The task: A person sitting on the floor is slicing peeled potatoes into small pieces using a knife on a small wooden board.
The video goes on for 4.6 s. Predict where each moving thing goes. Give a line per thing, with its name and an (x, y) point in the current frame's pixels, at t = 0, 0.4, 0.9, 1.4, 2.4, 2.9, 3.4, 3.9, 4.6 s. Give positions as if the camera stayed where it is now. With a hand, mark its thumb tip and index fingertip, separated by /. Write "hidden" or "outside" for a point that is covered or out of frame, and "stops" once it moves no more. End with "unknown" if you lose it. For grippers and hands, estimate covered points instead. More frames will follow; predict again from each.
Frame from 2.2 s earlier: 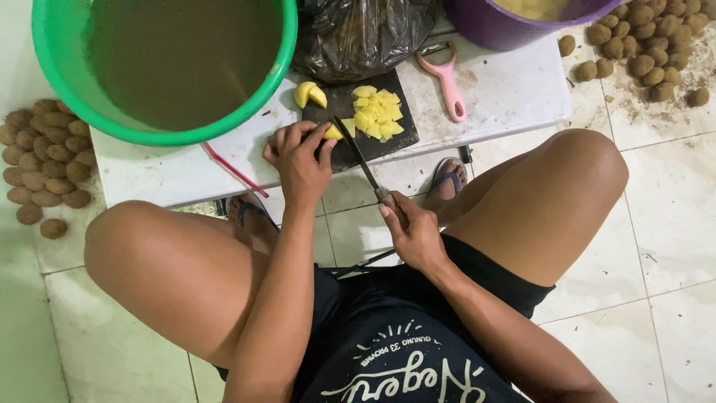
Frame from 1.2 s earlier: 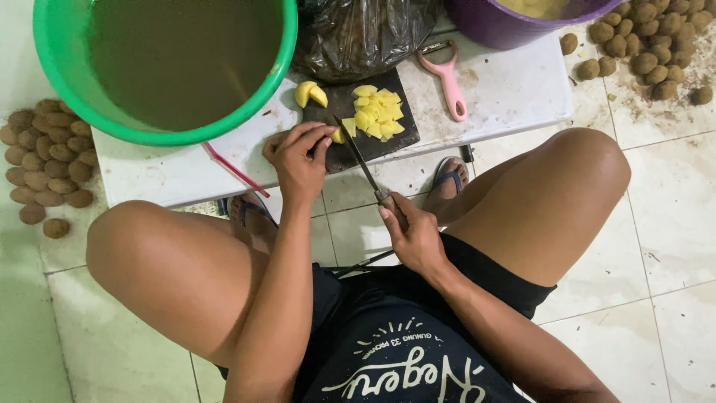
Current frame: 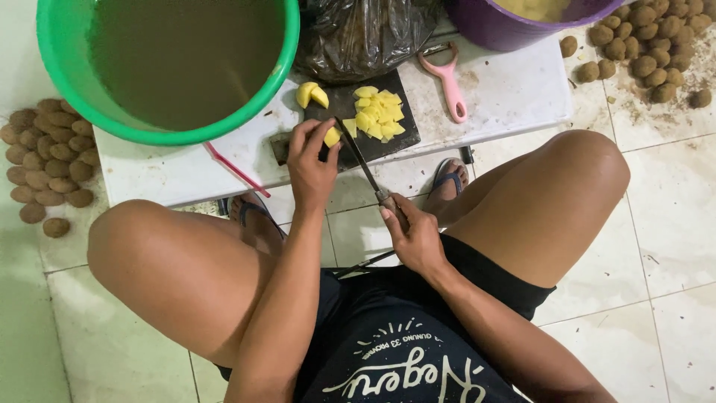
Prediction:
left hand: (338, 140)/(331, 118) (341, 138)/(329, 119) (335, 138)/(335, 126) (347, 145)/(338, 131) (333, 148)/(331, 143) (326, 152)/(326, 147) (327, 150)/(326, 146) (326, 148)/(327, 146) (333, 142)/(327, 151)

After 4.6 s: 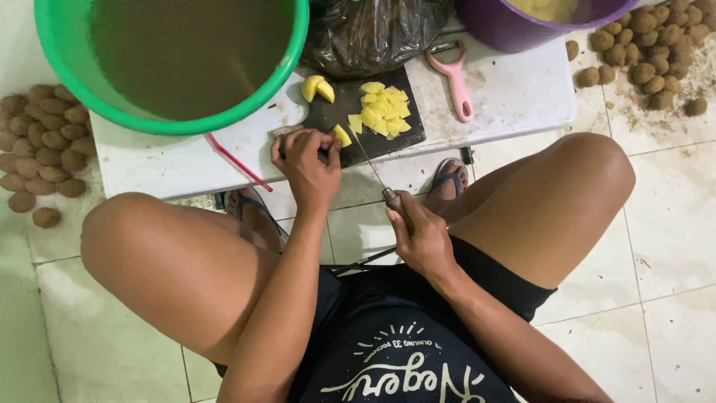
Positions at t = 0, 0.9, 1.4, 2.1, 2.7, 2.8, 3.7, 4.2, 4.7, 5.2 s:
right hand: (391, 210)/(396, 187) (385, 213)/(390, 190) (381, 210)/(387, 188) (379, 205)/(386, 181) (378, 198)/(385, 176) (381, 206)/(388, 183) (387, 214)/(394, 193) (384, 215)/(389, 192) (376, 199)/(381, 177) (379, 203)/(388, 180)

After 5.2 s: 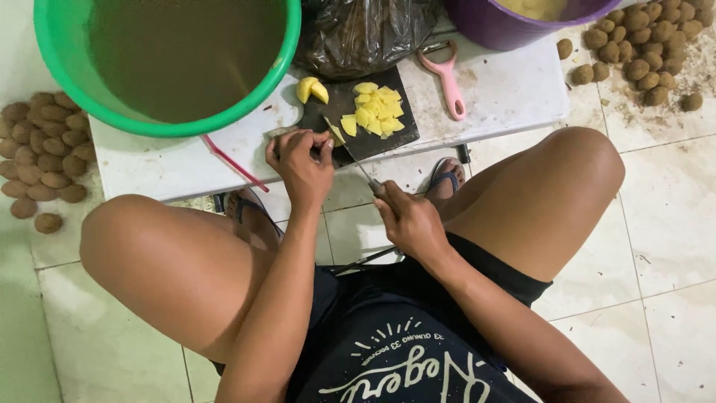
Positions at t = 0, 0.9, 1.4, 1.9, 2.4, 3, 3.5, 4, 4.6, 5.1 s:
kitchen knife: (362, 170) (366, 178) (365, 177) (361, 166) (375, 174) (368, 179) (365, 171) (372, 178) stops
right hand: (374, 201)/(382, 179) (380, 209)/(386, 187) (378, 208)/(383, 187) (372, 196)/(378, 176) (392, 207)/(399, 190) (384, 211)/(388, 190) (376, 200)/(381, 179) (389, 212)/(395, 193) (389, 216)/(395, 196) (387, 213)/(393, 190)

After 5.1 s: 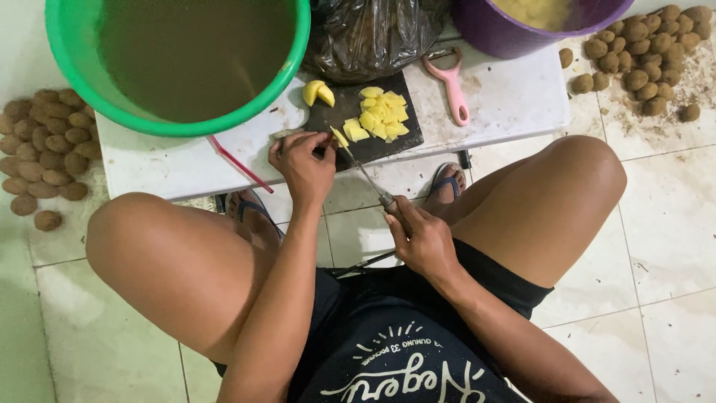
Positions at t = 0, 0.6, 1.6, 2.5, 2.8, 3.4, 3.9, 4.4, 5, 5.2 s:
kitchen knife: (371, 182) (380, 176) (367, 181) (359, 169) (360, 170) (364, 183) (362, 174) (360, 169) (363, 183) (363, 181)
right hand: (388, 216)/(395, 194) (397, 215)/(403, 197) (381, 215)/(387, 192) (370, 201)/(377, 179) (372, 200)/(379, 180) (378, 215)/(384, 192) (373, 209)/(381, 185) (373, 199)/(380, 178) (378, 218)/(383, 195) (375, 216)/(381, 195)

